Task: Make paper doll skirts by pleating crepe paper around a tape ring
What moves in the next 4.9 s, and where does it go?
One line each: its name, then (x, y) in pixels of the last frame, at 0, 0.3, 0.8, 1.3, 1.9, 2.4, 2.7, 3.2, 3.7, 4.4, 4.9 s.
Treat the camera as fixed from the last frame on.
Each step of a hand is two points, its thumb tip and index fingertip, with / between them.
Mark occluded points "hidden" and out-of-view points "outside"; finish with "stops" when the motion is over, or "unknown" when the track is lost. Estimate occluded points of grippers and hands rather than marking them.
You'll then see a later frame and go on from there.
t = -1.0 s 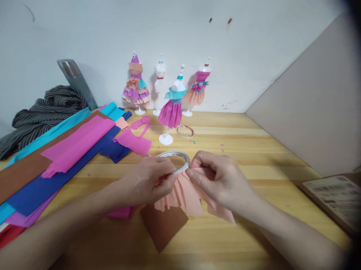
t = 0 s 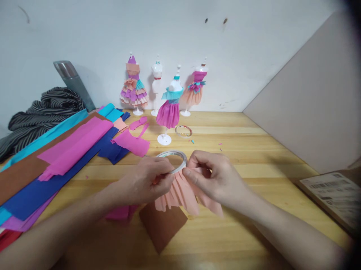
peach pleated crepe paper strip: (184, 194) (183, 192) (182, 195) (183, 195) (186, 196) (183, 196) (181, 195) (183, 190) (186, 194) (185, 191) (172, 180)
left hand: (168, 175)/(158, 183) (166, 174)/(156, 184) (167, 176)/(158, 185) (167, 177)/(161, 188) (169, 179)/(158, 189) (169, 180)/(160, 191) (170, 181)/(161, 192) (166, 176)/(159, 187) (167, 178)/(158, 187) (172, 176)/(161, 187) (170, 158)/(171, 171)
right hand: (185, 170)/(197, 179) (190, 169)/(199, 177) (189, 182)/(197, 192) (190, 178)/(199, 189) (192, 175)/(203, 182) (188, 175)/(197, 181) (187, 173)/(200, 178) (195, 171)/(204, 178) (196, 177)/(199, 186) (194, 165)/(198, 167) (185, 185)/(170, 147)

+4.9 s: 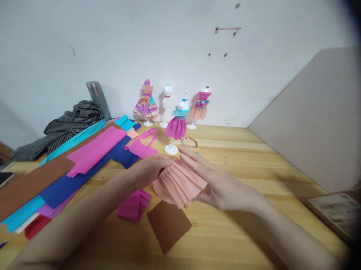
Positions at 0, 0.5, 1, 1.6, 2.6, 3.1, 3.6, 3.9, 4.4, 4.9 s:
white tape ring: hidden hidden hidden (189, 155) (179, 151) (182, 153) (184, 156) (182, 156) (187, 168) (193, 170)
peach pleated crepe paper strip: (180, 183) (180, 188) (192, 194) (206, 187) (200, 187) (205, 192) (207, 192) (205, 186) (196, 197) (194, 198)
left hand: (179, 164)/(179, 175) (177, 151)/(181, 181) (185, 171)/(177, 176) (180, 168)/(177, 176) (182, 166)/(181, 173) (187, 170)/(182, 180) (190, 175)/(183, 184) (183, 170)/(180, 181) (182, 177)/(177, 181) (191, 176)/(184, 185)
right hand: (191, 189)/(179, 155) (197, 170)/(188, 165) (226, 210)/(201, 179) (213, 149)/(193, 145) (207, 179)/(211, 190) (199, 173)/(211, 185) (206, 169)/(208, 181) (214, 157)/(216, 177) (196, 175)/(211, 182) (198, 177)/(207, 184)

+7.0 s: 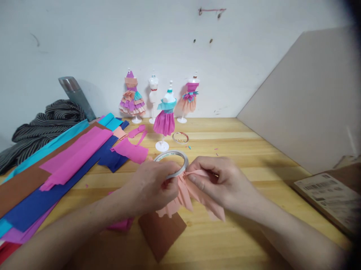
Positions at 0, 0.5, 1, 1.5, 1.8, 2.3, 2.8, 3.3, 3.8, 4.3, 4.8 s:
peach pleated crepe paper strip: (188, 193) (190, 189) (191, 188) (186, 186) (187, 186) (188, 191) (188, 193) (188, 192) (191, 194) (188, 183) (184, 184)
left hand: (166, 182)/(167, 186) (166, 182)/(165, 184) (168, 181)/(165, 187) (167, 174)/(168, 181) (171, 171)/(170, 178) (161, 176)/(168, 181) (161, 177)/(166, 183) (162, 179)/(173, 185) (161, 185)/(163, 187) (173, 174)/(173, 180) (171, 172)/(172, 178)
right hand: (190, 173)/(192, 183) (190, 170)/(202, 179) (191, 171)/(203, 179) (184, 167)/(202, 172) (196, 172)/(206, 170) (185, 173)/(195, 176) (186, 176)/(191, 182) (188, 172)/(195, 178) (188, 176)/(203, 176) (194, 165)/(209, 169) (192, 169)/(201, 176)

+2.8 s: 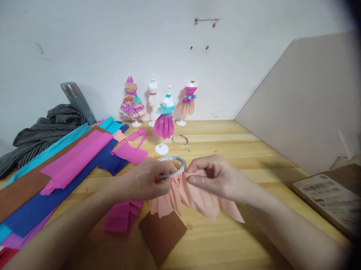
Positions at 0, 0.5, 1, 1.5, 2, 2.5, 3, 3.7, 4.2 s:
white tape ring: (171, 166) (173, 166) (174, 169) (175, 163) (172, 162) stops
peach pleated crepe paper strip: (188, 195) (188, 195) (191, 196) (187, 186) (183, 187) (185, 186) (186, 186) (183, 183) (188, 185)
left hand: (161, 180)/(166, 185) (163, 181)/(173, 188) (161, 187)/(163, 190) (173, 177)/(173, 183) (171, 174)/(172, 180) (165, 178)/(170, 185) (162, 178)/(164, 183) (160, 175)/(162, 179) (162, 177)/(165, 184)
right hand: (185, 179)/(190, 184) (187, 175)/(195, 180) (188, 179)/(202, 178) (193, 168)/(208, 171) (191, 171)/(201, 179) (192, 169)/(199, 177) (192, 173)/(199, 182) (191, 175)/(196, 185) (191, 168)/(198, 175)

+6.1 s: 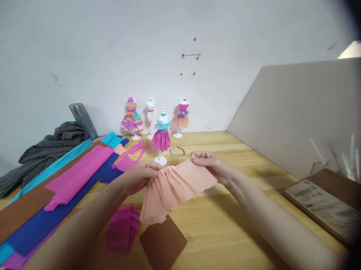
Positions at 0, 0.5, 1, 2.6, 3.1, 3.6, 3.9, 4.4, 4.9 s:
white tape ring: hidden (165, 179) hidden (181, 176) (181, 173) (180, 167) (183, 151) (180, 140) (178, 143)
peach pleated crepe paper strip: (175, 186) (159, 171) (165, 183) (180, 197) (176, 195) (177, 187) (181, 169) (182, 157) (180, 159)
left hand: (162, 176)/(164, 181) (155, 167)/(154, 172) (152, 171)/(157, 172) (154, 154)/(160, 152) (155, 169)/(158, 172) (157, 170)/(157, 167) (157, 154)/(157, 146) (158, 148)/(156, 147) (156, 148)/(154, 148)
right hand: (191, 161)/(196, 164) (193, 149)/(183, 150) (194, 153)/(181, 153) (185, 169)/(191, 177) (184, 168)/(192, 174) (182, 160)/(189, 167) (186, 145)/(189, 150) (185, 131)/(184, 137) (182, 134)/(183, 141)

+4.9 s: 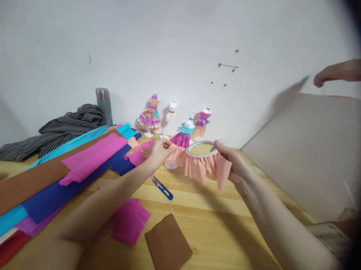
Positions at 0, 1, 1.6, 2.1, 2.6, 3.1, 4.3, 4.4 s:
white tape ring: (202, 149) (205, 156) (213, 169) (202, 177) (202, 176) (202, 176) (197, 173) (202, 174)
peach pleated crepe paper strip: (200, 166) (201, 173) (208, 189) (197, 198) (196, 197) (195, 196) (205, 201) (209, 203)
left hand: (174, 149)/(172, 148) (175, 152)/(174, 150) (177, 162)/(179, 160) (181, 166)/(181, 158) unknown
right hand: (211, 141)/(208, 148) (215, 148)/(214, 155) (226, 165)/(224, 175) (210, 172)/(211, 183) unknown

